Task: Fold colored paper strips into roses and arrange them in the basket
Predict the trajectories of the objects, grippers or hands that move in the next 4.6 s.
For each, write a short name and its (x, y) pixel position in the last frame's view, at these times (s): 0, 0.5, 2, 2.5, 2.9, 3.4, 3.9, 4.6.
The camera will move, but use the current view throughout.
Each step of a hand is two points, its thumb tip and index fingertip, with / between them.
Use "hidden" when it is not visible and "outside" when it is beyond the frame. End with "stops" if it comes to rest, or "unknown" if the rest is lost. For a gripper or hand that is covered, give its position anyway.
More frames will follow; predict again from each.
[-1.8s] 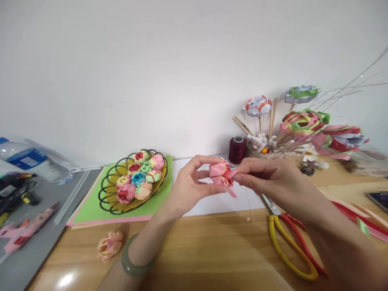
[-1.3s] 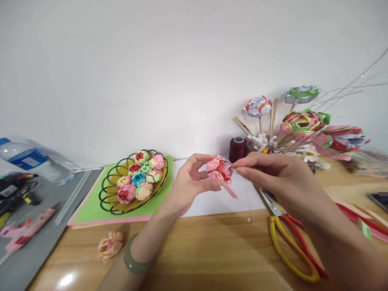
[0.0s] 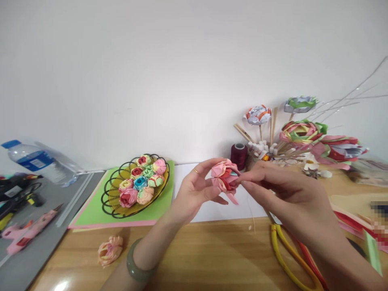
left hand: (225, 190)/(222, 162) (226, 194)/(216, 165) (229, 196)/(221, 169) (227, 193)/(223, 170) (229, 195)/(222, 169) (230, 195)/(220, 167) (225, 191)/(223, 173) (232, 195)/(220, 171)
right hand: (241, 181)/(235, 188) (242, 183)/(237, 186) (239, 174)/(239, 187) (237, 178)/(234, 186) (234, 178)/(239, 189) (236, 176)/(233, 186) (234, 175)/(226, 179) (238, 178)/(242, 195)

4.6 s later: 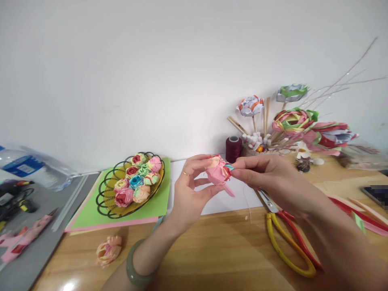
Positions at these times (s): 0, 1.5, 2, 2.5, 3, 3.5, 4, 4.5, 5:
pink and red paper rose with blue center: (218, 171) (225, 182) (223, 181) (218, 172) (221, 180) (218, 174) (220, 175) (223, 179) (224, 181)
left hand: (226, 187)/(212, 165) (215, 176)/(228, 170) (208, 171)/(228, 174) (222, 191)/(209, 161) (215, 191)/(218, 181) (226, 193)/(214, 158) (229, 194)/(215, 161) (230, 199)/(219, 163) (229, 204)/(220, 164)
right hand: (231, 170)/(235, 186) (241, 173)/(244, 179) (236, 175)/(230, 174) (235, 173)/(239, 185) (235, 178)/(238, 191) (241, 179)/(235, 183) (236, 174)/(229, 177) (237, 176)/(239, 187) (236, 192)/(243, 195)

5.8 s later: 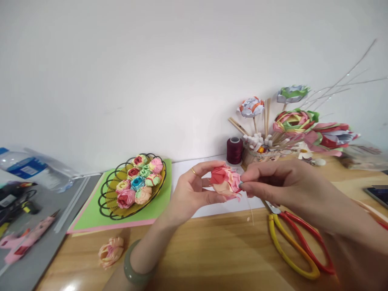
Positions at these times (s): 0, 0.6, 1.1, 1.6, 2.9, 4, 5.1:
left hand: (231, 203)/(223, 165) (230, 208)/(226, 169) (219, 183)/(221, 159) (209, 171)/(235, 172) (219, 181)/(219, 164) (213, 183)/(226, 162) (225, 200)/(224, 181)
right hand: (237, 190)/(241, 195) (237, 195)/(246, 199) (248, 172)/(248, 179) (250, 179)/(241, 188) (244, 180)/(238, 186) (249, 176)/(243, 184) (245, 183)/(241, 193)

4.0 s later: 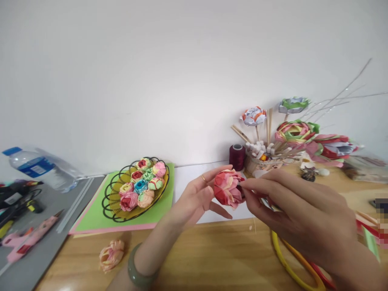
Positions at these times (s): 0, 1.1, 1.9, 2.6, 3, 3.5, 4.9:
left hand: (217, 189)/(229, 169) (228, 206)/(228, 188) (230, 206)/(229, 188) (233, 210)/(229, 186) (231, 208)/(230, 190) (230, 209)/(231, 188) (227, 205)/(232, 191)
right hand: (252, 183)/(246, 191) (248, 190)/(244, 200) (254, 190)/(239, 195) (251, 190)/(244, 199) (252, 189)/(240, 198) (247, 188)/(243, 201) (237, 198)/(242, 202)

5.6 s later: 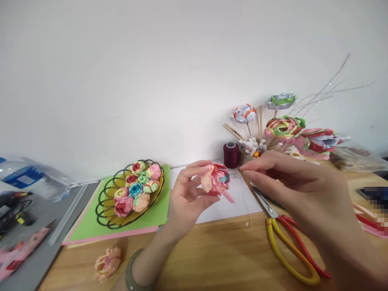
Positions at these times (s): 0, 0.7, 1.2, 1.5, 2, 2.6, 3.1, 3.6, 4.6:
pink and red paper rose with blue center: (215, 179) (219, 186) (215, 186) (212, 187) (216, 199) (222, 229) (222, 231) (226, 233) (227, 241)
left hand: (221, 201)/(207, 173) (201, 181)/(220, 168) (201, 179)/(217, 166) (197, 177)/(218, 167) (194, 172)/(228, 182) (195, 219)/(193, 211) (207, 241)/(210, 230) (217, 235)/(220, 230) (212, 252)/(223, 226)
right hand: (244, 172)/(239, 176) (248, 182)/(235, 177) (226, 188)/(218, 182) (222, 192)/(212, 188) (217, 213)/(205, 184) (222, 240)/(217, 221) (241, 244)/(230, 225) (232, 242)/(225, 231) (241, 256)/(227, 228)

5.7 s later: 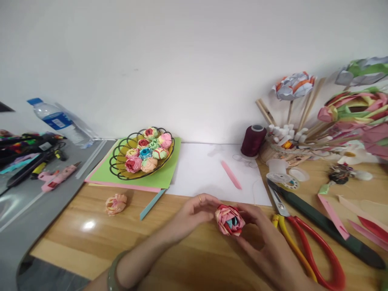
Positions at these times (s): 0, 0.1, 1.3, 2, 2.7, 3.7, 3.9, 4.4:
left hand: (221, 218)/(222, 207) (221, 216)/(220, 208) (222, 221)/(219, 209) (219, 224)/(219, 210) (222, 228)/(219, 209) (226, 221)/(231, 209) (221, 221)/(231, 211) (224, 244)/(225, 198)
right hand: (234, 229)/(233, 208) (234, 230)/(232, 209) (229, 232)/(226, 212) (228, 233)/(225, 212) (229, 231)/(225, 211) (229, 229)/(225, 209) (230, 228)/(226, 209) (232, 229)/(231, 207)

